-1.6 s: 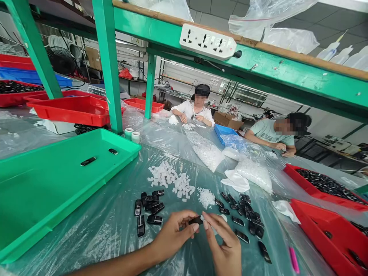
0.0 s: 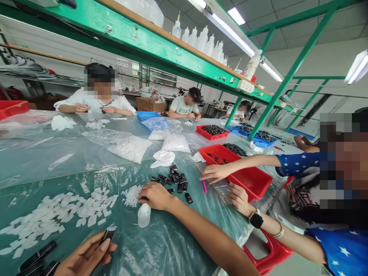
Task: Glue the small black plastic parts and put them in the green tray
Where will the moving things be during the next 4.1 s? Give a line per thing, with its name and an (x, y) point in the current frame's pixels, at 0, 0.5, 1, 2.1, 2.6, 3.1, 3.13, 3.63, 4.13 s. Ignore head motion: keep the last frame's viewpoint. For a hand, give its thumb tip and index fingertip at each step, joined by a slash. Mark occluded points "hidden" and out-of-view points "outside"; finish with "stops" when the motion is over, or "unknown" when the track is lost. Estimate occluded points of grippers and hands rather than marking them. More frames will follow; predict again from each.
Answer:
small black plastic part: hidden hidden (113, 259) (101, 271) (96, 261) (107, 271) outside outside hidden
right hand: (141, 186)/(141, 181) (152, 189)/(147, 187) (126, 246)/(115, 246) (119, 262)/(109, 257) (127, 250)/(129, 232) (129, 258)/(118, 258) (130, 259)/(117, 260) (145, 237)/(133, 236) (160, 158)/(162, 155)

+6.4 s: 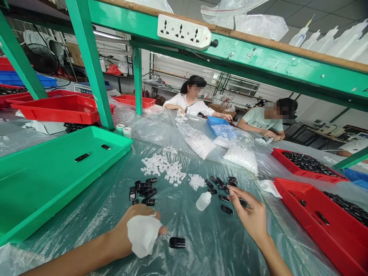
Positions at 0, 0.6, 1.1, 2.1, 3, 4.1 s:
white wiping cloth: (143, 234) (152, 226) (192, 154) (189, 151) stops
bunch of black plastic parts: (143, 192) (143, 192) (143, 192) (149, 192) (147, 187) (252, 208)
left hand: (163, 232)/(147, 235) (152, 219)/(165, 208) (200, 151)/(198, 141) (155, 206)/(161, 188) (152, 190)/(159, 183) (263, 221)/(257, 197)
right hand: (233, 195)/(229, 188) (183, 249)/(180, 244) (188, 242)/(183, 237) (185, 244)/(183, 241) (212, 226)/(207, 222) (261, 195)/(256, 195)

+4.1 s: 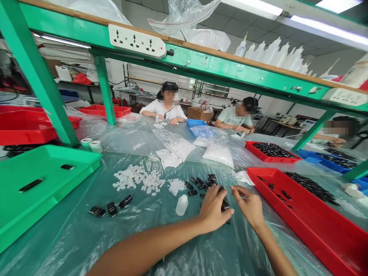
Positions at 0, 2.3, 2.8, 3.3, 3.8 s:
handful of black plastic parts: hidden (278, 190) (278, 193) (289, 199) (275, 188)
left hand: (234, 213)/(229, 191) (217, 196)/(217, 196) (225, 189)/(222, 181) (233, 209)/(228, 206) (217, 258)/(220, 250)
right hand: (232, 189)/(229, 189) (264, 197)/(261, 183) (267, 197)/(266, 191) (289, 192)/(289, 188) (262, 182)/(256, 177)

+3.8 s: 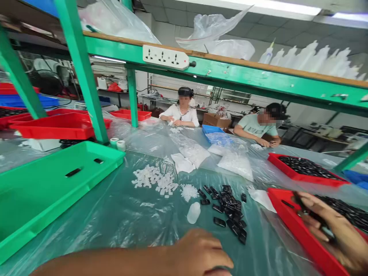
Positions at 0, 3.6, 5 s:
handful of black plastic parts: hidden (308, 202) (137, 234)
left hand: outside/(235, 269) (122, 188)/(125, 191) (116, 193)/(129, 194)
right hand: (292, 202)/(283, 195) (299, 189)/(292, 187) (132, 238)/(125, 231)

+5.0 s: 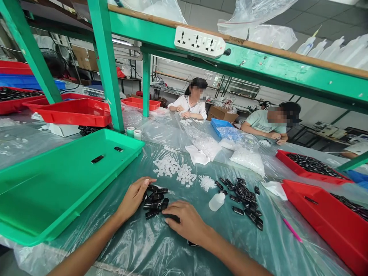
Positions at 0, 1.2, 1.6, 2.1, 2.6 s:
handful of black plastic parts: (171, 217) (169, 222) (161, 214) (159, 209) (162, 212)
left hand: (148, 180)/(158, 181) (154, 216)/(154, 214) (150, 216)/(154, 214) (150, 218)/(149, 214) (157, 222)/(154, 206)
right hand: (167, 220)/(160, 214) (164, 221)/(161, 222) (158, 217)/(158, 220) (162, 215)/(158, 219) (178, 209)/(175, 208)

